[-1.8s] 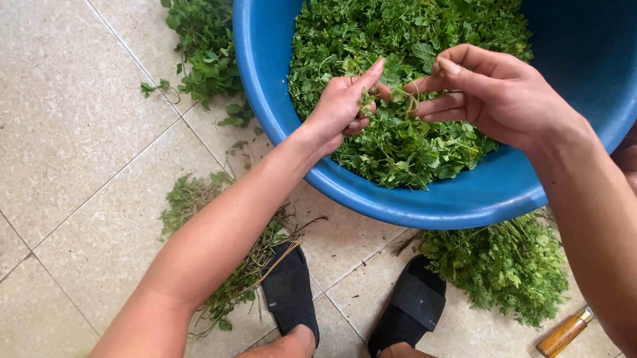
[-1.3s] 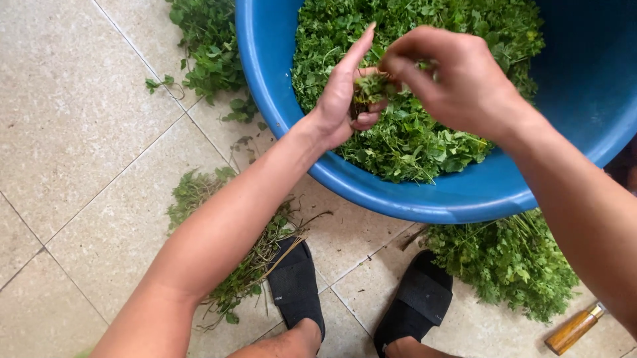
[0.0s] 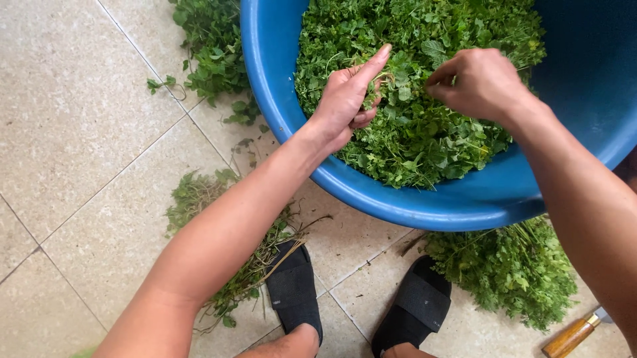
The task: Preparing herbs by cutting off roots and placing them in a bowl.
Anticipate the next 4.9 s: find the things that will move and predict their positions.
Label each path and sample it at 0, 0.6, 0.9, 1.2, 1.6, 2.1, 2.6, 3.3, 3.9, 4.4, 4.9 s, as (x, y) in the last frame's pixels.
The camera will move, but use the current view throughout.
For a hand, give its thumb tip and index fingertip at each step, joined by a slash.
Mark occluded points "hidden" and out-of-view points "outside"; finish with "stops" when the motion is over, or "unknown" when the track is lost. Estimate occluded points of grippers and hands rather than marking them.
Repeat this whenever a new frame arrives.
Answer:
handful of wilted herb stems: (374, 92) (377, 95) (375, 98) (375, 88) (374, 89) (381, 98) (371, 104) (338, 80) (259, 71) (242, 106) (294, 98)
heap of chopped herb leaves: (418, 80) (418, 80) (418, 80) (418, 80) (418, 80) (418, 80) (418, 80) (411, 83) (402, 85) (415, 82) (410, 78)
left hand: (384, 50)/(372, 84) (387, 54)/(396, 81) (385, 46)/(394, 81) (381, 46)/(368, 84) (378, 49)/(372, 84) (384, 57)/(382, 95) (383, 65)/(379, 93) (334, 41)/(348, 50) (258, 30)/(251, 79) (241, 64)/(252, 94) (294, 58)/(314, 62)
right hand: (431, 93)/(428, 83) (399, 91)/(394, 78) (389, 82)/(392, 60) (431, 94)/(428, 82) (426, 75)/(428, 68) (403, 102)/(402, 94) (399, 100)/(404, 97) (376, 71)/(366, 47) (467, 130)/(471, 109) (380, 109)/(365, 98) (407, 87)/(393, 60)

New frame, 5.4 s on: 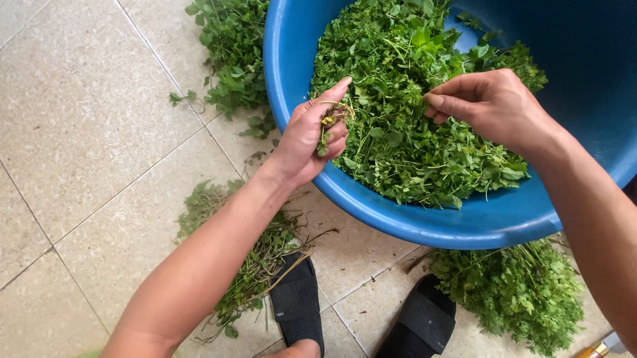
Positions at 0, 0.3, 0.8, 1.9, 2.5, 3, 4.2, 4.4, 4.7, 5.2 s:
handful of wilted herb stems: (331, 120) (334, 116) (334, 118) (373, 131) (371, 119) (359, 115) (361, 118) stops
left hand: (338, 90)/(353, 72) (340, 89)/(356, 71) (341, 90)/(356, 70) (382, 85)/(406, 121) (366, 82)/(372, 112) (360, 76)/(354, 114) (363, 79)/(357, 116) stops
right hand: (434, 101)/(429, 100) (403, 115)/(400, 107) (407, 107)/(402, 97) (385, 122)/(382, 125) (399, 130)/(387, 111) (438, 130)/(434, 122) (425, 119)/(424, 113) (432, 118)/(432, 110) (436, 116)/(436, 108) (436, 124)/(435, 116)

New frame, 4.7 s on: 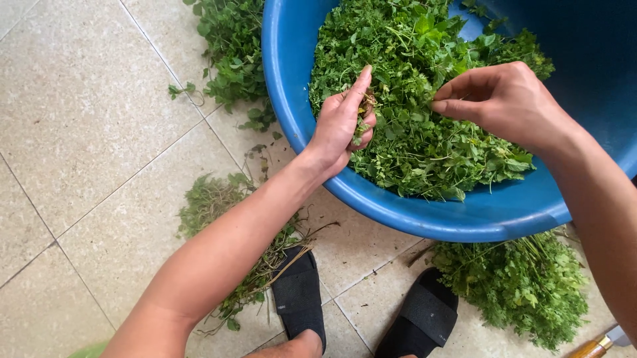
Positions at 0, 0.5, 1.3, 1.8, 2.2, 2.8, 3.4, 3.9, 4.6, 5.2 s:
handful of wilted herb stems: (365, 111) (366, 112) (376, 123) (373, 119) (374, 118) (374, 119) (371, 131) (375, 115) (375, 115) (384, 134)
left hand: (367, 72)/(361, 108) (369, 72)/(362, 108) (387, 78)/(396, 113) (385, 79)/(376, 110) (387, 79)/(376, 110) (387, 83)/(375, 110) (382, 86)/(393, 116) (382, 78)/(368, 115) (383, 77)/(374, 112) (398, 90)/(408, 125)
right hand: (439, 108)/(439, 100) (440, 116)/(438, 108) (394, 113)/(390, 98) (429, 113)/(430, 105) (451, 112)/(447, 103) (480, 92)/(467, 86) (380, 125)/(382, 110) (430, 94)/(438, 88) (461, 82)/(441, 86) (402, 122)/(396, 122)

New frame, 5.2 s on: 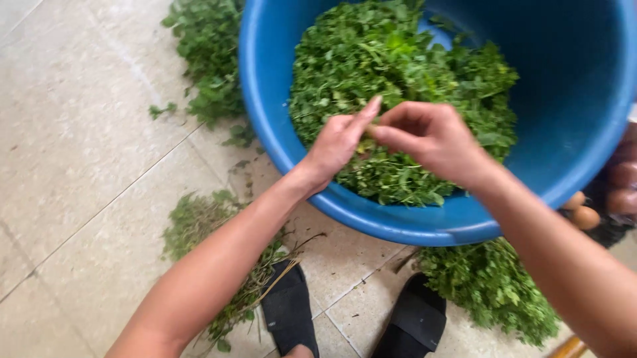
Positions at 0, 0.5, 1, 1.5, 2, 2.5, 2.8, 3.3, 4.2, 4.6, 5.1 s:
handful of wilted herb stems: (364, 146) (347, 131) (346, 130) (350, 132) (352, 130) (353, 127) (354, 128) (355, 129) (353, 129) (355, 130) (344, 119)
small yellowed herb sprig: hidden hidden hidden hidden hidden hidden hidden hidden (406, 82) (404, 97) (389, 107)
left hand: (375, 105)/(387, 137) (353, 102)/(348, 130) (353, 100)/(349, 129) (355, 100)/(352, 129) (358, 100)/(353, 130) (361, 98)/(352, 129) (361, 98)/(352, 127) (362, 98)/(354, 126) (360, 98)/(354, 127) (361, 98)/(355, 125) (347, 92)/(348, 120)
right hand: (380, 135)/(375, 134) (446, 71)/(443, 69) (422, 65)/(431, 61) (445, 59)/(442, 45) (437, 77)/(443, 76) (456, 91)/(448, 95) (470, 126)/(463, 116) (435, 84)/(417, 77) (422, 83)/(418, 74) (420, 100)/(415, 91) (418, 102)/(401, 99)

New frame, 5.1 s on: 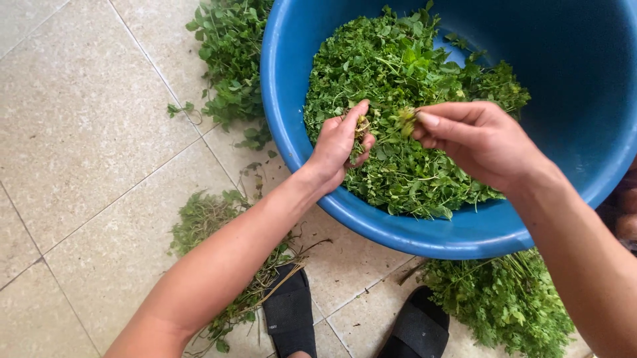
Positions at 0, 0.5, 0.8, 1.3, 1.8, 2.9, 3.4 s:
handful of wilted herb stems: (360, 129) (171, 202) (187, 250) hidden hidden hidden hidden
heap of chopped herb leaves: (410, 114) (410, 114) (410, 114) (410, 114) (426, 117) (433, 111) (434, 110)
small yellowed herb sprig: (406, 120) (226, 248) (199, 257) hidden hidden hidden hidden
left hand: (366, 104)/(364, 130) (180, 170)/(172, 199) (177, 232)/(182, 247) (198, 232)/(186, 195) (317, 119)/(269, 65) (314, 125)/(296, 102) (313, 128)/(299, 108)
right hand: (435, 117)/(418, 113) (246, 253)/(237, 241) (224, 261)/(204, 245) (286, 206)/(273, 190) (389, 174)/(357, 156) (375, 163)/(365, 151) (359, 144)/(351, 119)

